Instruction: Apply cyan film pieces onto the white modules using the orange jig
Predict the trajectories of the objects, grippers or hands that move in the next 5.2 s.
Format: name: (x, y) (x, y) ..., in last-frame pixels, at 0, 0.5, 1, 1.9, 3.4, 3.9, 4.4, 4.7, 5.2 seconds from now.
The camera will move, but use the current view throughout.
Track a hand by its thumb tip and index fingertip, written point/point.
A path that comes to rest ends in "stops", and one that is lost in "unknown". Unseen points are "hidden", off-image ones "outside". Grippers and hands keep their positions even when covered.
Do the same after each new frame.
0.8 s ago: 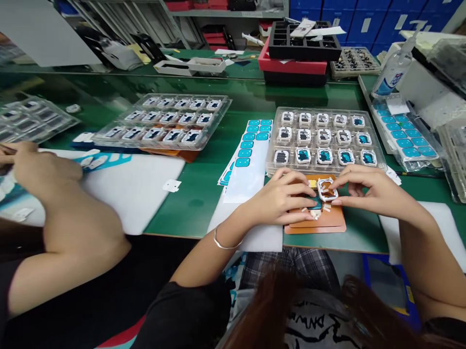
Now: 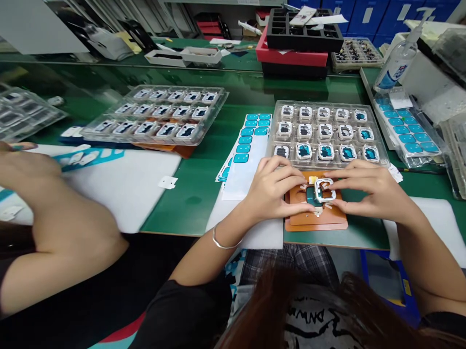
white square module: (325, 190) (315, 195) (322, 195) (320, 200) hidden hidden (321, 201) (315, 203) (312, 203)
cyan film piece: (313, 197) (315, 196) (318, 196) (320, 199) hidden hidden (326, 202) (318, 203) (316, 202)
left hand: (316, 211)/(307, 184) (317, 214)/(312, 183) (326, 220)/(326, 180) (323, 227)/(318, 185) (327, 216)/(328, 199) unknown
right hand: (331, 199)/(324, 193) (323, 204)/(316, 199) (319, 207)/(327, 198) (336, 210)/(325, 189) unknown

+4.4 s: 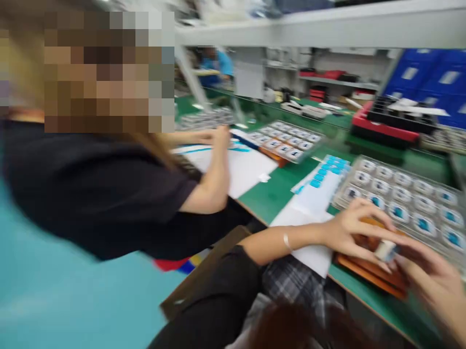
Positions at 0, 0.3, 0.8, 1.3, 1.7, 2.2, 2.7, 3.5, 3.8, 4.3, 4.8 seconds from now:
cyan film piece: (391, 254) (391, 247) (390, 244) (390, 249) (388, 254) (388, 256) (389, 256) (388, 256) (388, 257) stops
left hand: (388, 265)/(396, 246) (392, 268)/(406, 238) (392, 270)/(409, 235) (393, 269)/(403, 241) (391, 272)/(402, 245) (389, 274)/(403, 247) (389, 274)/(411, 248) (389, 276)/(412, 252) (389, 277)/(410, 252) (388, 278)/(404, 256) (389, 278)/(406, 255)

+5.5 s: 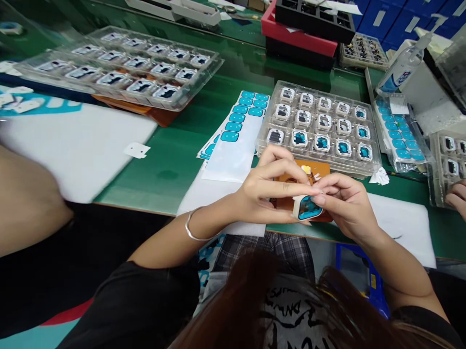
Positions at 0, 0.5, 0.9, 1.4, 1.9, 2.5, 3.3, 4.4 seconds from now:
white square module: (307, 207) (310, 209) (310, 184) (308, 184) (308, 185) (305, 189) (307, 192) (308, 182)
cyan film piece: (310, 208) (312, 210) (310, 184) (309, 186) (309, 187) (313, 192) (319, 203) hidden
left hand: (311, 224)/(325, 197) (313, 221)/(330, 198) (305, 199)/(321, 157) (303, 199)/(314, 162) (303, 201)/(315, 164) (306, 205)/(327, 174) (308, 215)/(337, 176) (306, 196)/(314, 167)
right hand: (312, 200)/(316, 190) (310, 203)/(318, 192) (323, 193)/(328, 183) (322, 192)/(327, 186) (322, 190)/(323, 187) (319, 186)/(316, 181) (320, 186)/(317, 191) (329, 187)/(332, 189)

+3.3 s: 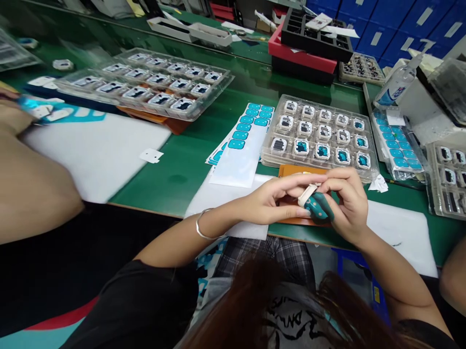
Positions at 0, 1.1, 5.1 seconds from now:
white square module: (308, 195) (309, 186) (295, 175)
left hand: (309, 217)/(335, 181) (307, 200)/(314, 173) (196, 264)/(192, 262)
right hand: (320, 190)/(317, 195) (328, 191)/(331, 192) unknown

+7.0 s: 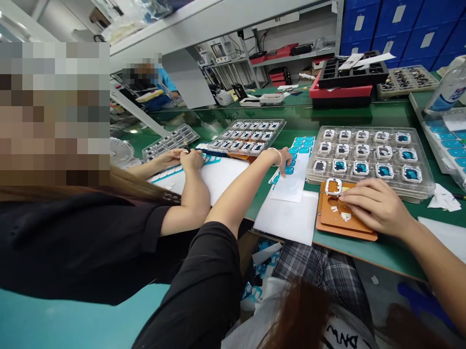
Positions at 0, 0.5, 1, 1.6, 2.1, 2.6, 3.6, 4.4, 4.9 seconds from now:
white square module: (333, 187) (335, 188) (364, 179) (357, 190) (356, 192) (346, 198) (344, 199) (344, 201) (349, 197)
cyan film piece: (288, 171) (288, 171) (307, 179) (349, 196) (346, 198) (346, 197) (344, 198) (344, 200) (347, 196)
left hand: (290, 173)/(289, 163) (285, 178)/(286, 172) (326, 173)/(332, 172) (342, 209)/(353, 204) (342, 213)/(343, 207) (343, 219)/(339, 192) (343, 217)/(343, 190) (343, 216)/(345, 194) (349, 215)/(353, 186)
right hand: (351, 203)/(339, 201) (346, 202)/(334, 195) (360, 186)/(363, 175) (358, 205)/(364, 203) (365, 200)/(357, 192) (351, 211)/(349, 202) (347, 212)/(348, 205) (347, 212)/(349, 208) (349, 212)/(352, 191)

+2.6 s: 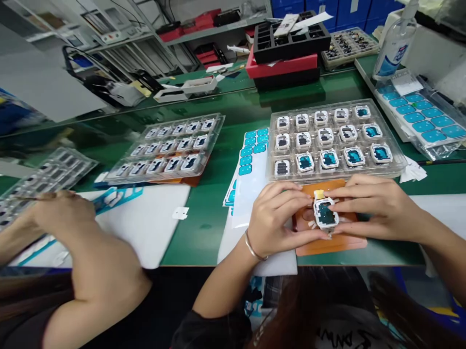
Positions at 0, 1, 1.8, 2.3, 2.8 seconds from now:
left hand: (328, 239)/(316, 204) (327, 233)/(319, 197) (326, 230)/(322, 200) (335, 237)/(331, 196) (336, 240)/(320, 198)
right hand: (336, 228)/(330, 214) (331, 227)/(329, 214) (331, 226)/(330, 216) (335, 234)/(332, 202) (337, 225)/(338, 214)

